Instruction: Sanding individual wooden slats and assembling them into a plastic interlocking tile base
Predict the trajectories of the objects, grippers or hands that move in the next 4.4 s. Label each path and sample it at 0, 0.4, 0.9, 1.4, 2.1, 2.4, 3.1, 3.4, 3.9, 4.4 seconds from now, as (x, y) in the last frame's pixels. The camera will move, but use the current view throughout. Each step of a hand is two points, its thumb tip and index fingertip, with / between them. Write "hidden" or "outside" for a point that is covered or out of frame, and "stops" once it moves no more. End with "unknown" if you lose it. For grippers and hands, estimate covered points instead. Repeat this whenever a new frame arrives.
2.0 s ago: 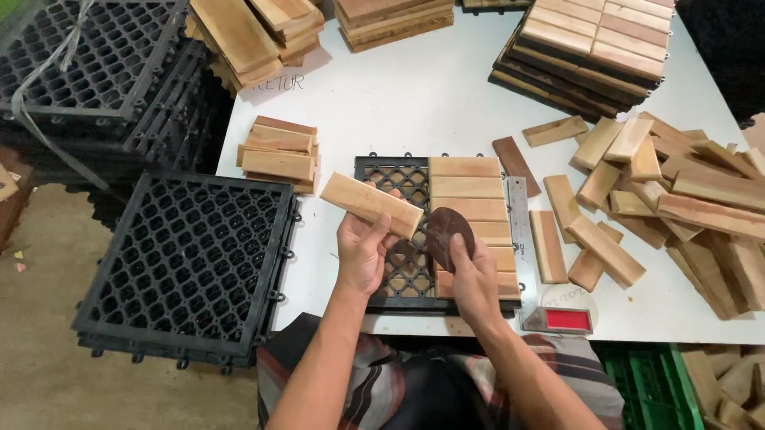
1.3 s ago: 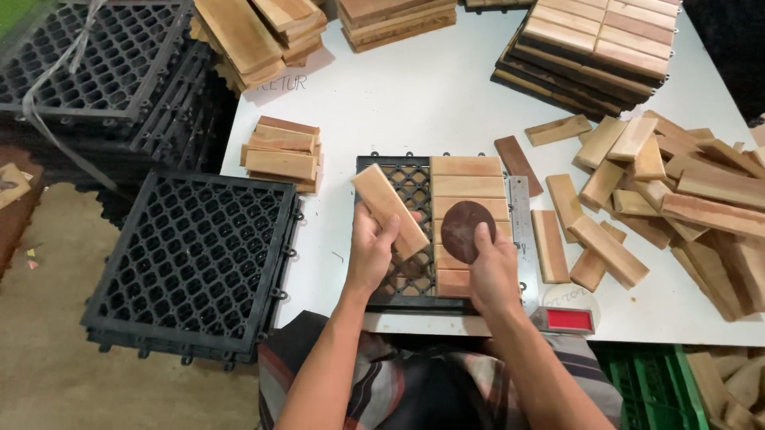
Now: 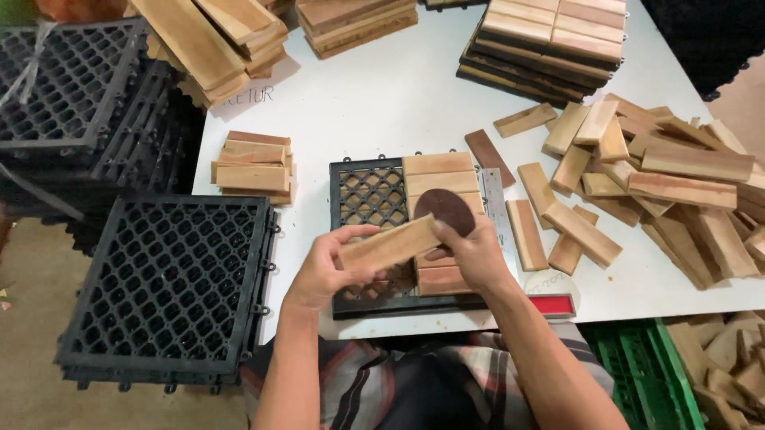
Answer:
light wooden slat: (390, 246) (350, 238) (328, 242) (327, 247) (337, 251) (342, 241) (346, 244) (344, 244) (336, 236) (324, 244)
round brown sandpaper disc: (445, 214) (417, 230) (393, 250) (392, 252) (389, 261) (398, 256) (379, 261) (378, 260) (378, 259) (367, 263)
left hand: (382, 281)/(379, 231) (355, 223)/(363, 212) (303, 215)/(329, 219) (304, 220)/(330, 227) (317, 221)/(342, 231) (309, 212)/(340, 209) (322, 213)/(348, 213) (319, 213)/(346, 212) (308, 209)/(337, 206) (295, 225)/(320, 219)
right hand: (431, 222)/(432, 222) (414, 213)/(399, 227) (394, 251)/(376, 230) (393, 258)/(383, 228) (398, 272)/(374, 240) (399, 263)/(375, 238) (386, 269)/(370, 233) (387, 272)/(368, 239) (389, 271)/(369, 238) (374, 284)/(365, 247)

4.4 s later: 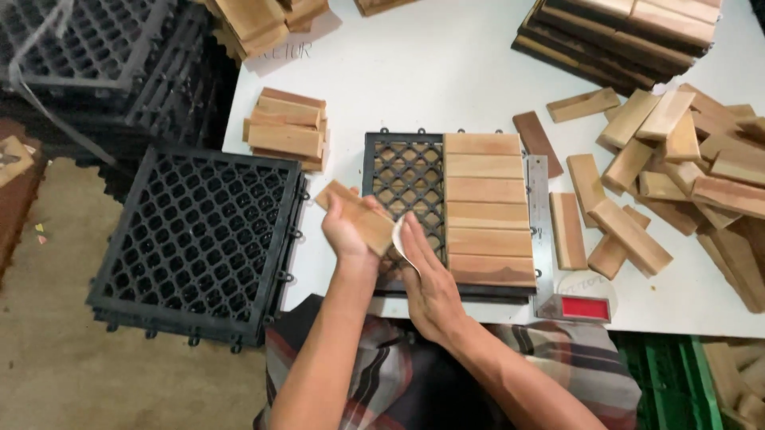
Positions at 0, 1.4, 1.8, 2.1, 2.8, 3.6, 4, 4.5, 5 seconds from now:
light wooden slat: (356, 217) (351, 219) (333, 218) (350, 217) (346, 213) (354, 216) (358, 214) (354, 209) (368, 211)
round brown sandpaper disc: (404, 244) (416, 240) (405, 264) (391, 244) (395, 269) (400, 232) (437, 238) (408, 275) (327, 255)
left hand: (329, 195)/(354, 191) (317, 199)/(347, 187) (297, 200)/(324, 188) (324, 196)/(354, 188) (309, 191)/(343, 183) (325, 196)/(354, 189) (324, 191)/(353, 184) (322, 182)/(355, 180) (313, 189)/(363, 162)
right hand: (409, 265)/(405, 226) (421, 250)/(409, 224) (417, 269)/(399, 249) (396, 265)/(387, 236) (403, 281)/(390, 259) (398, 258)/(396, 226) (457, 234)/(443, 205) (424, 285)/(410, 268) (383, 253)/(385, 215)

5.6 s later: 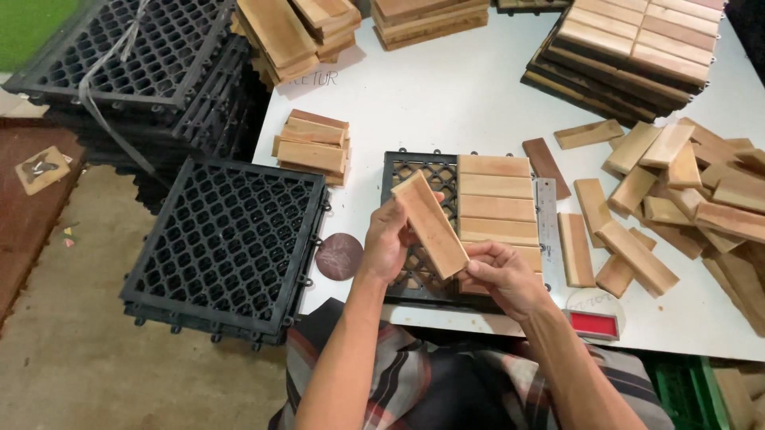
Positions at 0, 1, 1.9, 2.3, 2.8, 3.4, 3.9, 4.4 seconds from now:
light wooden slat: (430, 225) (435, 222) (421, 160) stops
reddish wooden slat: (732, 221) (732, 221) (732, 221) (732, 221) (732, 221) (721, 218) (698, 212) (532, 205)
left hand: (402, 197)/(426, 192) (415, 203)/(405, 178) (395, 173)/(389, 148) (402, 172)/(390, 137) (583, 225)/(588, 194) (706, 215)/(703, 202) (660, 200)/(680, 178) (501, 220)/(489, 171)
right hand: (468, 267)/(464, 251) (457, 277)/(470, 233) (448, 180)/(456, 152) (452, 173)/(462, 139) (664, 228)/(681, 212) (764, 230)/(763, 218) (742, 241)/outside (591, 229)/(601, 193)

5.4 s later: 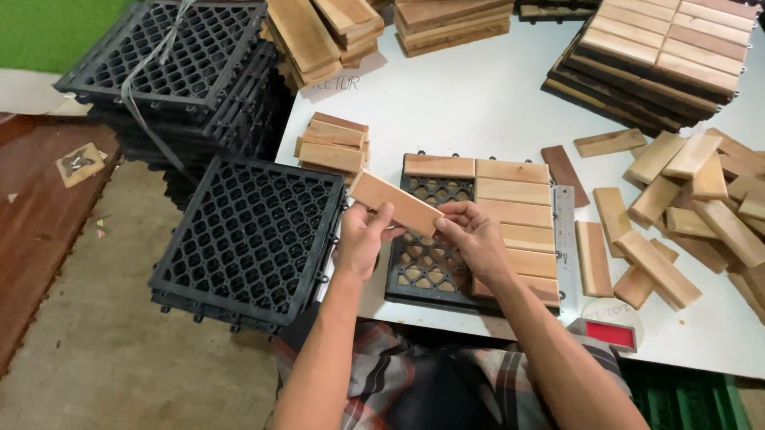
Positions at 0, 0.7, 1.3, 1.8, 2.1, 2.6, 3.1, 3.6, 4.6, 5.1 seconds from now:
round brown sandpaper disc: (361, 253) (361, 253) (356, 252) (442, 218) (482, 225) (490, 235) (495, 234) (501, 233) (536, 221) (499, 232)
reddish wooden slat: (397, 204) (353, 210) (321, 227) (387, 201) (430, 209) (441, 224) (449, 225) (451, 223) (476, 232) (473, 235)
left hand: (390, 205)/(385, 190) (362, 217)/(346, 199) (321, 226)/(311, 214) (396, 213)/(374, 185) (458, 229)/(453, 223) (480, 240)/(470, 230) (486, 245)/(486, 240) (504, 230)/(499, 247) (503, 250)/(505, 230) (492, 260)/(476, 270)
right hand: (438, 222)/(440, 208) (365, 282)/(384, 256) (366, 270)/(379, 241) (440, 232)/(444, 199) (480, 242)/(484, 204) (482, 245)/(491, 210) (489, 233)/(496, 204) (494, 226)/(483, 206) (549, 221)/(523, 195) (483, 231)/(484, 205)

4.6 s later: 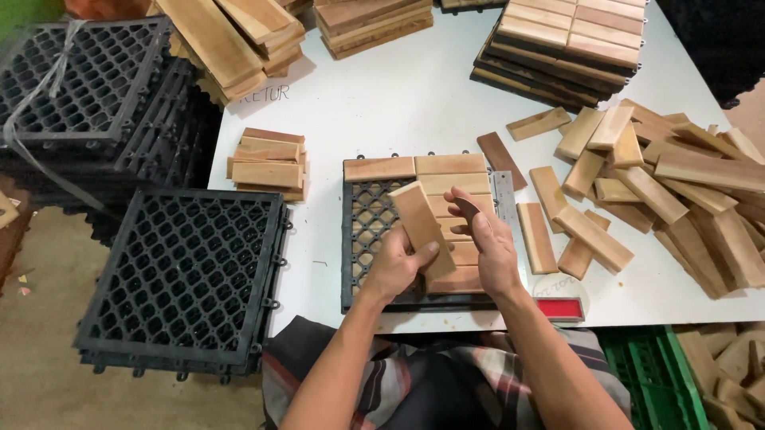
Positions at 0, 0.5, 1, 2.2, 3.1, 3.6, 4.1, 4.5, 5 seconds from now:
round brown sandpaper disc: (467, 215) (437, 230) (462, 196) (455, 218) (471, 220) (423, 226) (423, 230) (410, 231) (422, 208)
reddish wooden slat: (422, 229) (420, 232) (418, 236) (407, 239) (398, 231) (403, 247) (396, 237) (400, 235) (405, 232)
left hand: (446, 246)/(445, 225) (438, 256)/(426, 268) (422, 245)/(417, 234) (416, 248)/(415, 239) (406, 239)/(401, 224) (409, 253)/(416, 237) (407, 250)/(412, 222) (396, 235)/(397, 240) (400, 240)/(412, 225)
right hand: (480, 213)/(455, 189) (421, 231)/(421, 203) (470, 199)/(451, 179) (470, 193)/(437, 187) (490, 194)/(455, 187) (407, 229)/(404, 199) (413, 232)/(397, 195) (391, 238)/(389, 207) (418, 195)/(396, 188)

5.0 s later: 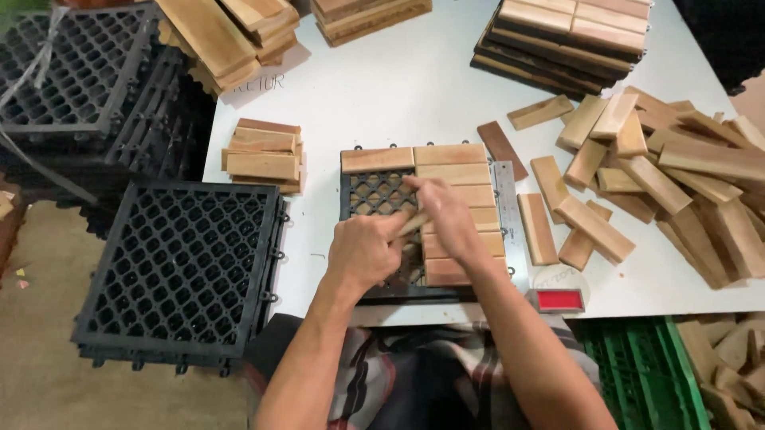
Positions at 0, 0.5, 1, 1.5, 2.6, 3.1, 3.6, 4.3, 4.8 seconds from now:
round brown sandpaper disc: (424, 202) (436, 197) (421, 201) (439, 188) (435, 190) (448, 193) (440, 208) (421, 216) (429, 209)
reddish wooden slat: (408, 227) (405, 210) (399, 220) (412, 206) (403, 220) (405, 224) (407, 222) (393, 236) (412, 240)
left hand: (402, 235)/(414, 220) (408, 221)/(414, 197) (412, 228)/(409, 221) (413, 215)/(416, 198) (409, 237)/(411, 230) (412, 233)/(413, 231) (419, 235)/(411, 232) (414, 235)/(408, 239) (419, 251)/(407, 257)
right hand: (421, 189)/(397, 181) (455, 165)/(417, 162) (411, 193)/(402, 194) (455, 169)/(421, 161) (455, 159)/(414, 158) (469, 177)/(427, 158) (440, 170)/(411, 200) (408, 219)/(397, 185) (412, 186)/(397, 202)

